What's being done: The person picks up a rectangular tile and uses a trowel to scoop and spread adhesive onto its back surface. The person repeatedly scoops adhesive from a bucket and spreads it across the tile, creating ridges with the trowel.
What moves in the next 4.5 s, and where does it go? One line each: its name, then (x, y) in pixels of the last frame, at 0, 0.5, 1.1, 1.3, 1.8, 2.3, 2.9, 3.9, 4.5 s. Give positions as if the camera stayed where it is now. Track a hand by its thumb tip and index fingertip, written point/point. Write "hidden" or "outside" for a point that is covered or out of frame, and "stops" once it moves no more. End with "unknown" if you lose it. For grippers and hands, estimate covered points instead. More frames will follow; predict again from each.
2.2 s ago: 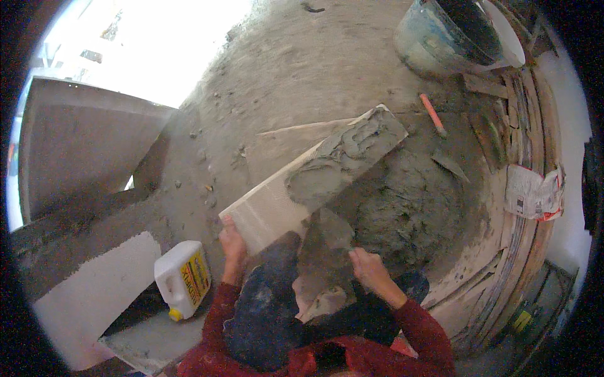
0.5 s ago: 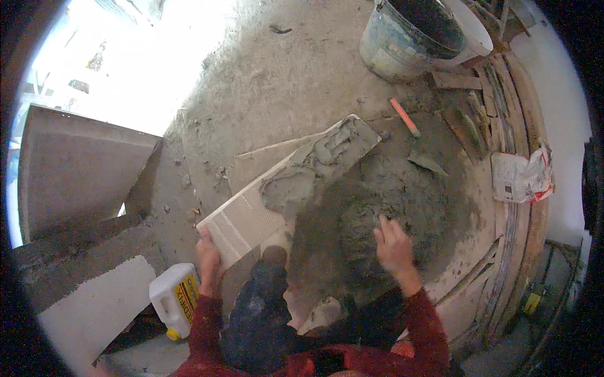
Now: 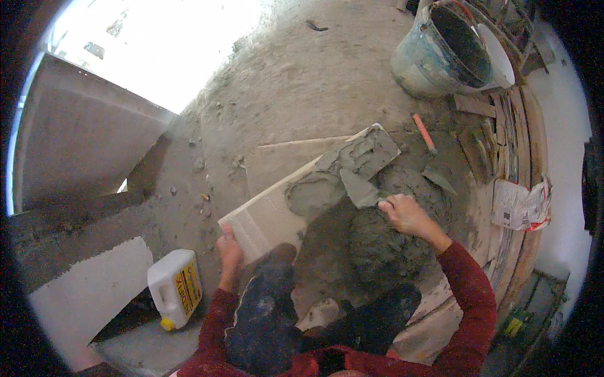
long beige rectangular tile: (311, 190) (311, 192) (309, 193) (311, 195) (310, 194) (309, 195) (294, 177) (305, 175) (319, 194)
pointed metal trowel: (365, 194) (343, 194) (309, 214) (318, 206) (321, 232) (322, 243) (412, 256) (413, 252) (313, 225)
left hand: (226, 223)/(239, 232) (229, 228)/(241, 233) (230, 230)/(243, 238) (230, 232)/(246, 242) (230, 230)/(246, 239) (225, 229)/(236, 235) (196, 225)/(199, 226) (206, 218)/(212, 219) (215, 213)/(240, 210)
right hand: (379, 207)/(387, 208) (355, 208)/(369, 210) (325, 220)/(338, 232) (334, 224)/(346, 218) (340, 243)/(346, 247) (336, 266)/(339, 261) (407, 274)/(412, 267) (413, 269)/(412, 271) (308, 262)/(312, 249)

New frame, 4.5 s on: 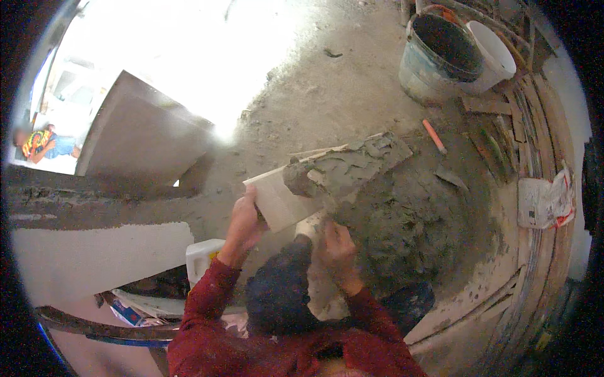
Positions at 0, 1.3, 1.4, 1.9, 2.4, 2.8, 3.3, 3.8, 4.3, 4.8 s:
long beige rectangular tile: (330, 177) (328, 188) (329, 187) (331, 190) (331, 190) (330, 191) (331, 191) (330, 193) (331, 192) (326, 189)
pointed metal trowel: (327, 204) (309, 213) (314, 206) (329, 206) (317, 221) (321, 210) (322, 212) (317, 224) (319, 215) (313, 245)
left hand: (250, 185)/(269, 189) (258, 208)/(271, 214) (263, 207)/(275, 215) (264, 213)/(280, 220) (264, 214)/(278, 221) (266, 216)/(279, 224) (267, 218)/(282, 226) (267, 222)/(281, 229) (266, 220)/(283, 227) (260, 209)/(277, 214)
right hand: (321, 236)/(325, 224) (336, 224)/(336, 215) (335, 217)/(339, 212) (348, 220)/(354, 210) (334, 229)/(342, 239) (336, 224)/(343, 216) (337, 228)/(347, 225) (332, 224)/(347, 234) (333, 232)/(345, 226) (330, 256)/(333, 266)

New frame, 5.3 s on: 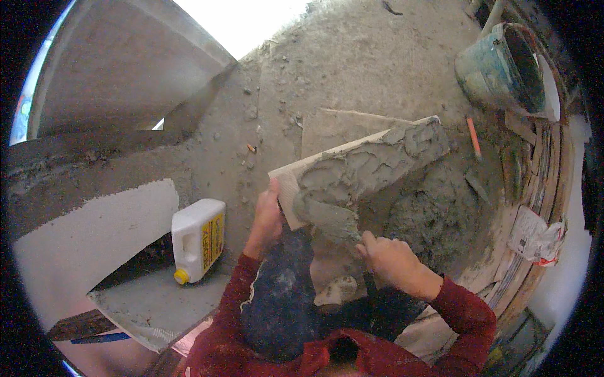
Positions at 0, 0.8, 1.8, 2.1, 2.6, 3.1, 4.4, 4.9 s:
pointed metal trowel: (342, 226) (360, 221) (317, 209) (329, 197) (342, 203) (326, 174) (333, 219) (327, 240)
left hand: (274, 177)/(294, 182) (274, 176)/(293, 178) (266, 175)/(293, 180) (254, 176)/(298, 178) (256, 175)/(300, 176) (255, 171)/(299, 173) (261, 176)/(298, 178) (270, 162)/(294, 160)
right hand: (360, 250)/(374, 252) (377, 245)/(385, 237) (340, 221)/(350, 238) (352, 219)/(361, 210) (380, 216)/(371, 204) (362, 187)/(359, 175) (359, 234)/(360, 244) (339, 269)/(342, 253)

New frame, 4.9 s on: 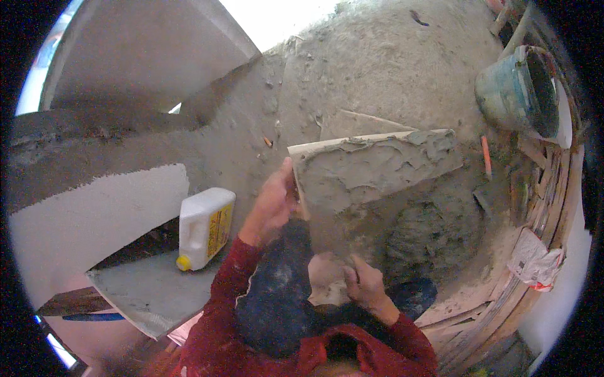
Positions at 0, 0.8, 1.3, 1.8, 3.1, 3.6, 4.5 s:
long beige rectangular tile: (376, 170) (383, 165) (383, 159) (384, 152) (374, 166) stops
pointed metal trowel: (334, 241) (362, 229) (436, 204) (451, 188) (456, 144) (415, 154) (301, 187)
left hand: (287, 158)/(311, 159) (288, 153)/(309, 152) (278, 151)/(298, 148) (274, 139)/(293, 138) (277, 173)/(294, 171) (285, 178)/(300, 183) (267, 183)/(299, 177)
right hand: (343, 271)/(348, 255) (355, 260)/(364, 246) (438, 226)/(441, 224) (461, 200)/(451, 204) (466, 144)/(467, 153) (428, 162)/(433, 171) (336, 191)/(343, 211)

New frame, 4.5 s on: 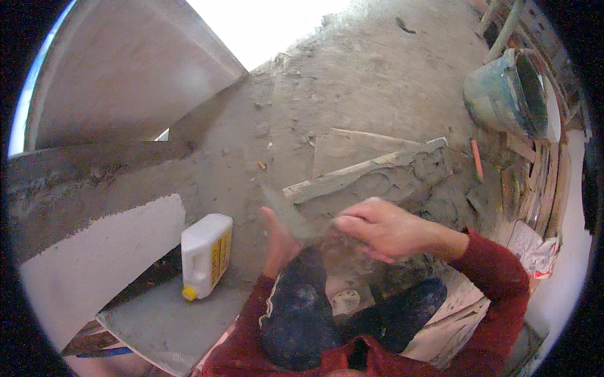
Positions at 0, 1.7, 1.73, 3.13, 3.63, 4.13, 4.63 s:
long beige rectangular tile: (370, 185) (377, 174) (382, 175) (370, 173) (373, 175) (365, 176) (373, 178)
pointed metal trowel: (306, 222) (395, 222) (401, 220) (456, 178) (449, 169) (445, 182) (447, 174)
left hand: (265, 209)/(296, 200) (273, 189)/(297, 182) (273, 188)/(296, 181) (266, 189)/(282, 184) (270, 198)/(285, 195) (266, 201)/(278, 200) (276, 200)/(292, 196)
right hand: (341, 224)/(348, 241) (424, 237)/(427, 228) (423, 236)/(426, 227) (461, 184)/(460, 196) (452, 178)/(449, 189) (448, 189)/(443, 198) (451, 182)/(446, 192)

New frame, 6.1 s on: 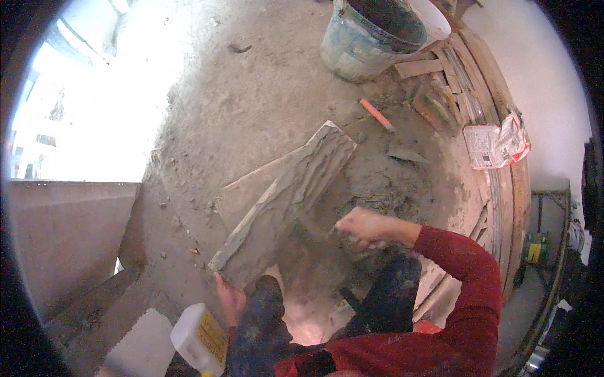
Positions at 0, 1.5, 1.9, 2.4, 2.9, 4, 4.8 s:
pointed metal trowel: (321, 230) (377, 233) (427, 224) (418, 217) (337, 149) (358, 148) (364, 154)
left hand: (214, 274)/(226, 262) (208, 277)/(218, 264) (201, 269)/(210, 256) (201, 275)/(210, 262) (205, 276)/(216, 264) stops
right hand: (338, 223)/(346, 229) (403, 247)/(397, 245) (432, 234)/(437, 232) (413, 233)/(420, 227) (352, 152)/(358, 144) (368, 148)/(375, 150) (375, 157)/(385, 159)

